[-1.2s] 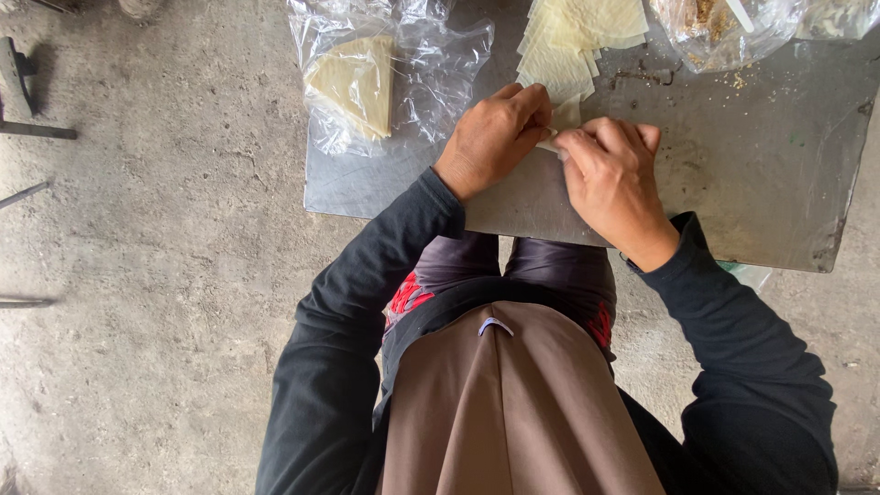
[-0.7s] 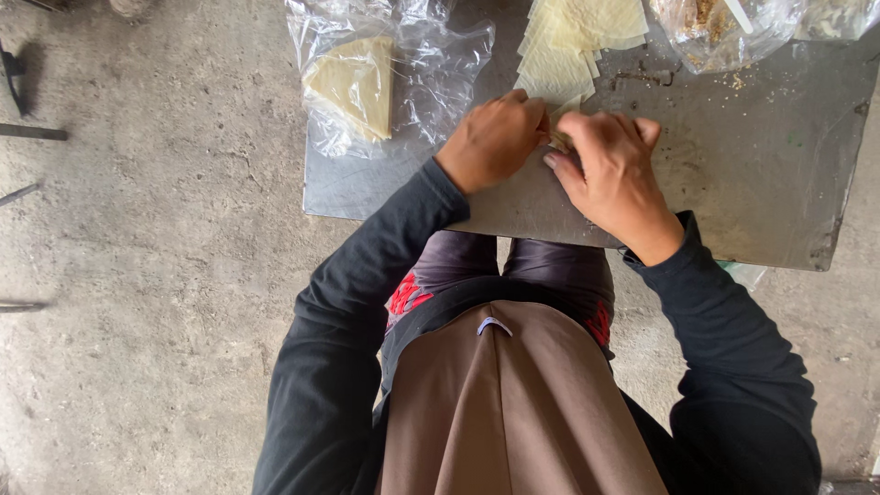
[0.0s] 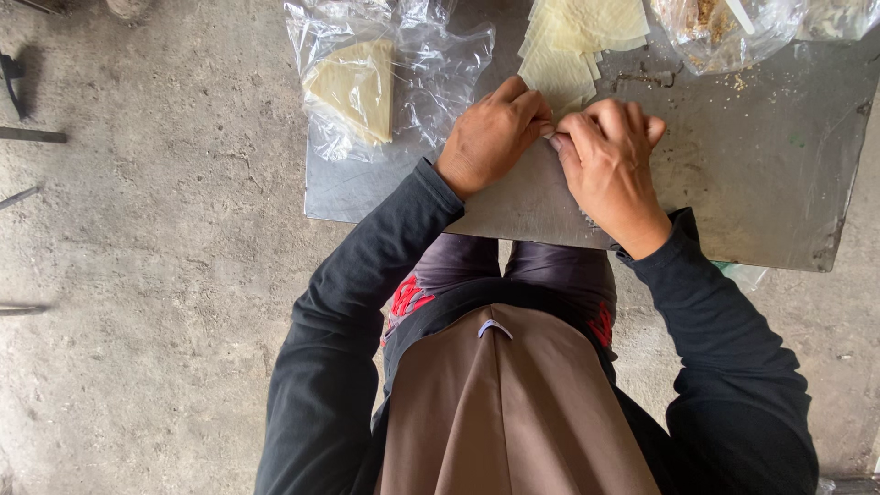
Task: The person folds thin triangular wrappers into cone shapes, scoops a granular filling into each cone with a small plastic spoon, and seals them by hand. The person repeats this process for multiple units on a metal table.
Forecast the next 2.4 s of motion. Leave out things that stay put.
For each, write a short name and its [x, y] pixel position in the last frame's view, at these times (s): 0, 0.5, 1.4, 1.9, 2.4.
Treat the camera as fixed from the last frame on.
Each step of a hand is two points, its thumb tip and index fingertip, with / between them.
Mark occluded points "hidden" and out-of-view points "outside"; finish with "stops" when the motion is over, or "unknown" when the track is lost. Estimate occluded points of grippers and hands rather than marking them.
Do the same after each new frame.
small folded pastry wrapper: [554, 131] [556, 128] [554, 126] [560, 110] [627, 98]
left hand: [550, 126]/[538, 113] [550, 119]/[541, 103] [538, 128]/[539, 104] [528, 116]/[527, 93] [522, 121]/[523, 101]
right hand: [555, 140]/[565, 137] [564, 135]/[573, 135] [544, 164]/[578, 110] [573, 126]/[579, 110] [644, 124]/[645, 118]

